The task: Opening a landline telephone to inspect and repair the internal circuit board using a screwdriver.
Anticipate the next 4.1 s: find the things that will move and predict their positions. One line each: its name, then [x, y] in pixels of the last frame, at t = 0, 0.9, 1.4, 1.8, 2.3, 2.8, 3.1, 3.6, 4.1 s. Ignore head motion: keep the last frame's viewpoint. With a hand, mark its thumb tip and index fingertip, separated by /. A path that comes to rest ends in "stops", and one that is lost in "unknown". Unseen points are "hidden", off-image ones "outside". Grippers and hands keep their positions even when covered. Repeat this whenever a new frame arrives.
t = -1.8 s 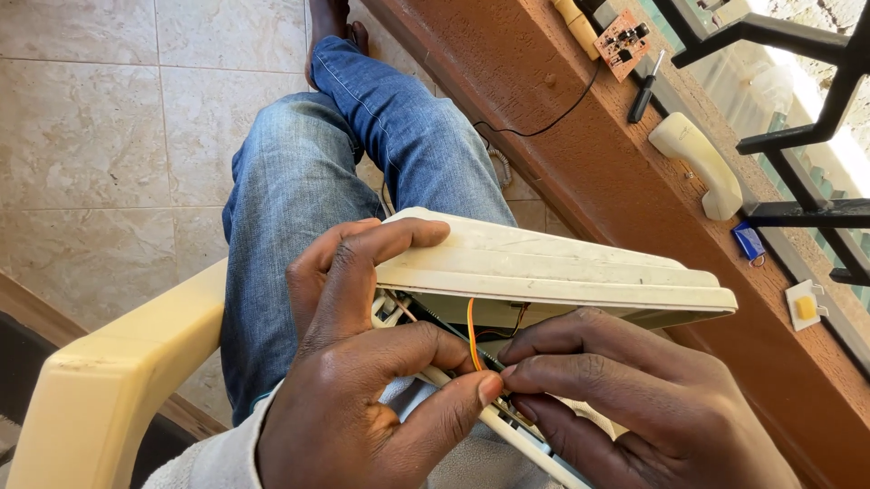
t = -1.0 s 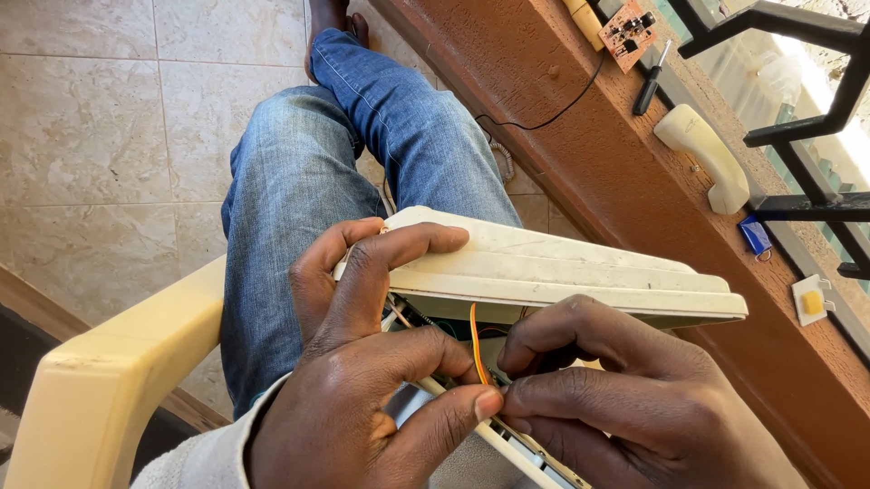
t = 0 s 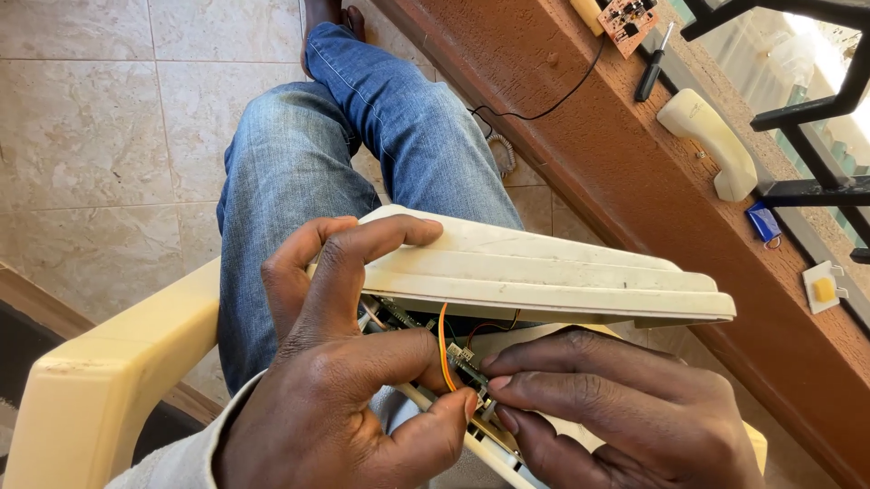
cream landline telephone body: [517, 299] [508, 297] [501, 295] [496, 290] [495, 300] [497, 306] [492, 301] [475, 302] [436, 308]
orange wire with white connector: [442, 348] [408, 339] [404, 333] [395, 331] [400, 340] [397, 347] [395, 341] [379, 350] [334, 358]
left hand: [463, 399]/[439, 412] [450, 389]/[429, 398] [439, 351]/[420, 385] [434, 357]/[420, 382] [432, 377]/[399, 394] [419, 386]/[388, 399] [429, 377]/[395, 393] [415, 398]/[417, 390] [384, 400]/[380, 414]
right hand: [494, 408]/[496, 392] [474, 411]/[478, 394] [461, 404]/[459, 368] [463, 396]/[459, 369] [462, 397]/[460, 379] [456, 402]/[452, 387] [461, 397]/[455, 385] [447, 413]/[438, 393] [407, 425]/[402, 407]

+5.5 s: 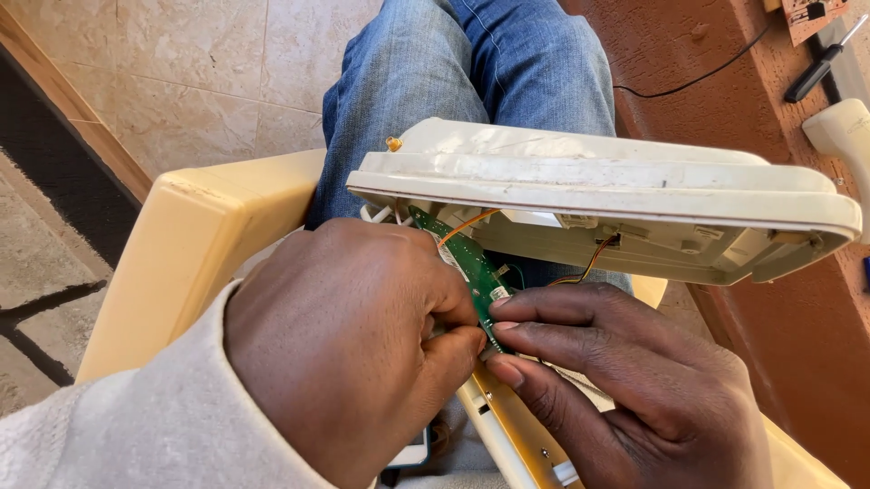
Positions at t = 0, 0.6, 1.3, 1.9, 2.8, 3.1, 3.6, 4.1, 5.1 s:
orange wire with white connector: [458, 228] [446, 234] [454, 228] [448, 221] [449, 224] [445, 226] [450, 226] [447, 225] [440, 236]
left hand: [468, 330]/[440, 372] [449, 352]/[443, 366] [456, 345]/[443, 345] [453, 343]/[442, 340] [455, 354]/[431, 366] [449, 349]/[436, 360] [445, 343]/[431, 363] [453, 339]/[439, 355] [444, 342]/[436, 364]
right hand: [498, 369]/[497, 336] [495, 366]/[489, 340] [502, 357]/[492, 336] [498, 356]/[491, 334] [498, 351]/[496, 339] [499, 354]/[497, 343] [500, 353]/[499, 342] [495, 352]/[494, 341] [489, 359]/[492, 349]

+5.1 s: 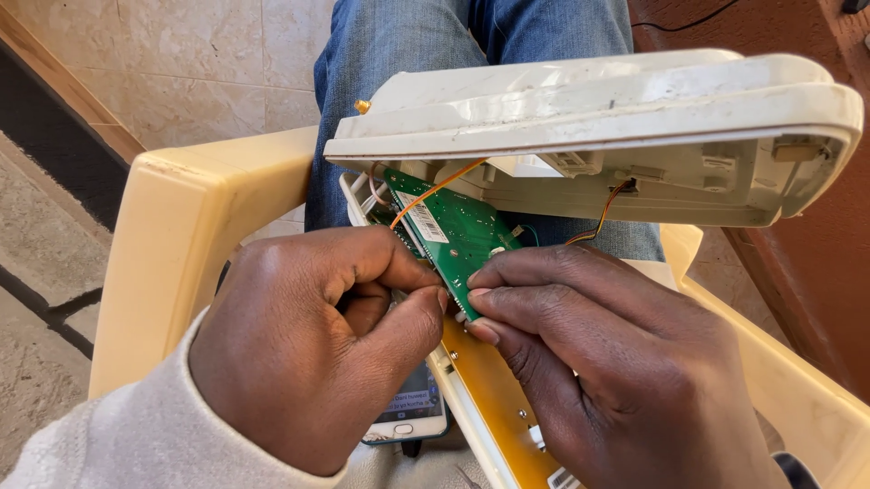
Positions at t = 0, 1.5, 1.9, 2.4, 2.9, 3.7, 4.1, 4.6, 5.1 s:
cream landline telephone body: [551, 197] [488, 131] [479, 112] [495, 109] [499, 149] [528, 166] [540, 152] [517, 151] [501, 170]
orange wire with white connector: [424, 194] [373, 179] [376, 173] [419, 148] [392, 161] [414, 169] [408, 157] [389, 169] [387, 192]
left hand: [436, 308]/[430, 332] [393, 304]/[396, 241] [391, 283]/[410, 258] [429, 257]/[428, 226] [381, 280]/[425, 262] [435, 281]/[429, 281] [431, 263]/[431, 250] [410, 274]/[405, 247] [414, 287]/[415, 276]
right hand: [480, 322]/[483, 312] [435, 286]/[438, 263] [456, 277]/[464, 267] [464, 275]/[507, 289] [493, 299]/[507, 273] [470, 299]/[484, 291] [493, 315]/[491, 270] [620, 327]/[616, 278] unknown

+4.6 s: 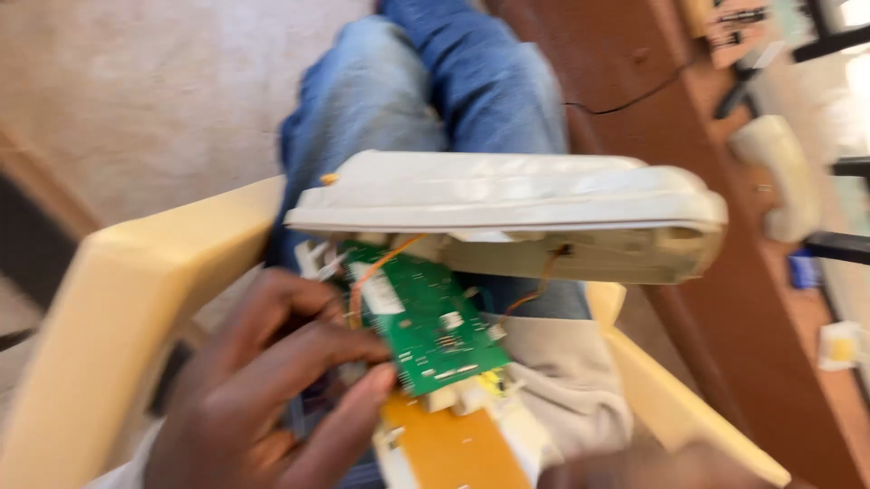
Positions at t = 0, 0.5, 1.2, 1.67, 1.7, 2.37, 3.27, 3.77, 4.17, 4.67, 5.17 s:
cream landline telephone body: [476, 265] [453, 265] [474, 270] [477, 273] [476, 273] [485, 271] [487, 275] [487, 274] [490, 269] [489, 281] [495, 286]
black-handled screwdriver: [741, 88] [741, 88] [753, 76] [756, 94] [757, 91] hidden [525, 329] [516, 330] [513, 326] [520, 329] [521, 333]
orange wire with white connector: [364, 277] [353, 285] [381, 280] [374, 297] [373, 297] [382, 292] [376, 295] [378, 296] [380, 290] [385, 289] [393, 280]
left hand: [383, 376]/[378, 347] [381, 375]/[380, 362] [401, 370]/[401, 352] [393, 375]/[337, 342] [394, 374]/[333, 345] [401, 377]/[385, 355] [389, 402]/[397, 378] [392, 396]/[397, 375] [389, 396]/[398, 372] [388, 402]/[391, 380] [393, 397]/[391, 379]
right hand: [563, 430]/[558, 387] outside [731, 102]/[732, 112] [741, 103]/[764, 98] [744, 102]/[767, 96] unknown

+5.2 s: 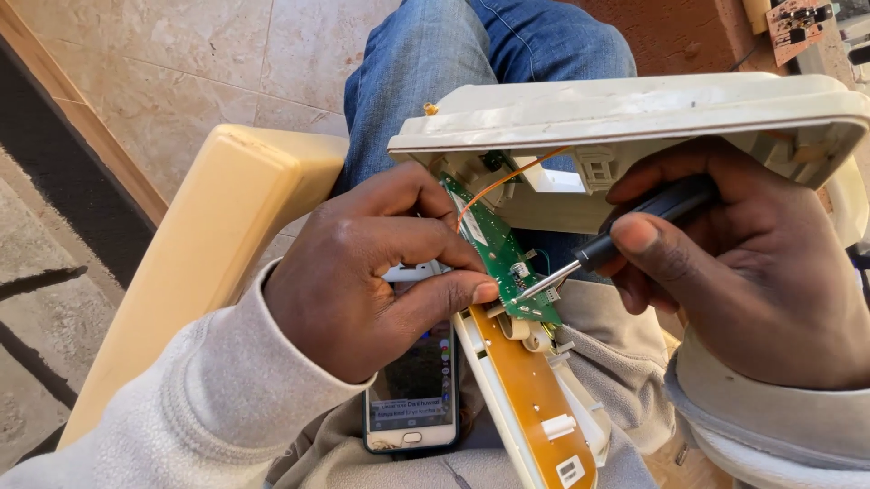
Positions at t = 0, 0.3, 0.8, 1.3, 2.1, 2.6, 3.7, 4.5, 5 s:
cream landline telephone body: [578, 211] [571, 214] [560, 204] [530, 206] stops
black-handled screwdriver: [612, 244] [606, 251] [605, 243] [595, 242] [588, 246] stops
orange wire with white connector: [480, 194] [473, 196] [467, 183] [451, 194] stops
left hand: [492, 284]/[484, 274] [492, 284]/[482, 271] [458, 266]/[458, 240] [380, 330]/[382, 257] [393, 266]/[374, 272] [390, 290]/[380, 268] [376, 303]/[369, 282] [402, 301]/[380, 261] [391, 302]/[379, 264]
right hand: [625, 213]/[625, 204] [616, 250]/[649, 214] [622, 232]/[649, 209] [614, 230]/[640, 211] [609, 234]/[633, 211] stops

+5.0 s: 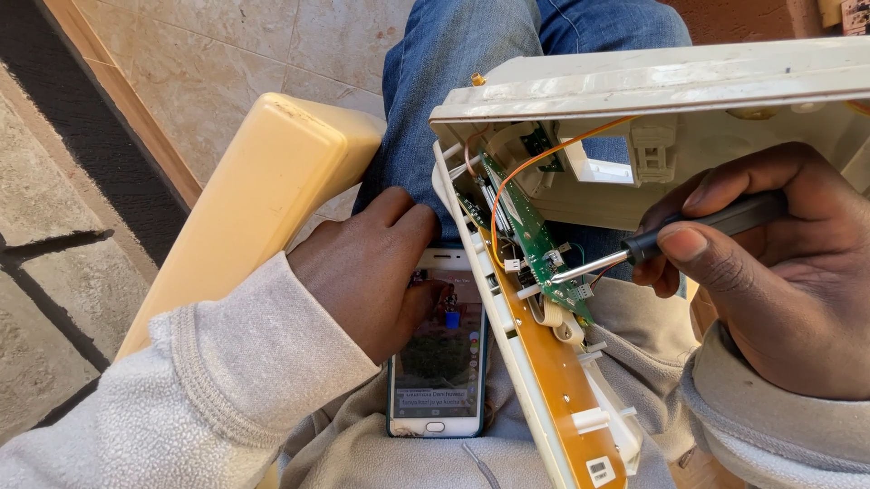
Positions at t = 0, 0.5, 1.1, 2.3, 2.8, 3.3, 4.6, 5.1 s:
left hand: [428, 289]/[418, 248] [426, 262]/[413, 264] [415, 267]/[413, 269] [423, 337]/[416, 263] [451, 299]/[425, 253] [466, 295]/[428, 249] [464, 439]/[477, 244] [443, 290]/[451, 202]
right hand: [677, 232]/[704, 205] [680, 233]/[708, 205] [680, 232]/[710, 205] [683, 230]/[712, 199] [685, 231]/[715, 199] [686, 233]/[713, 201] [690, 232]/[716, 199] [688, 230]/[719, 195]

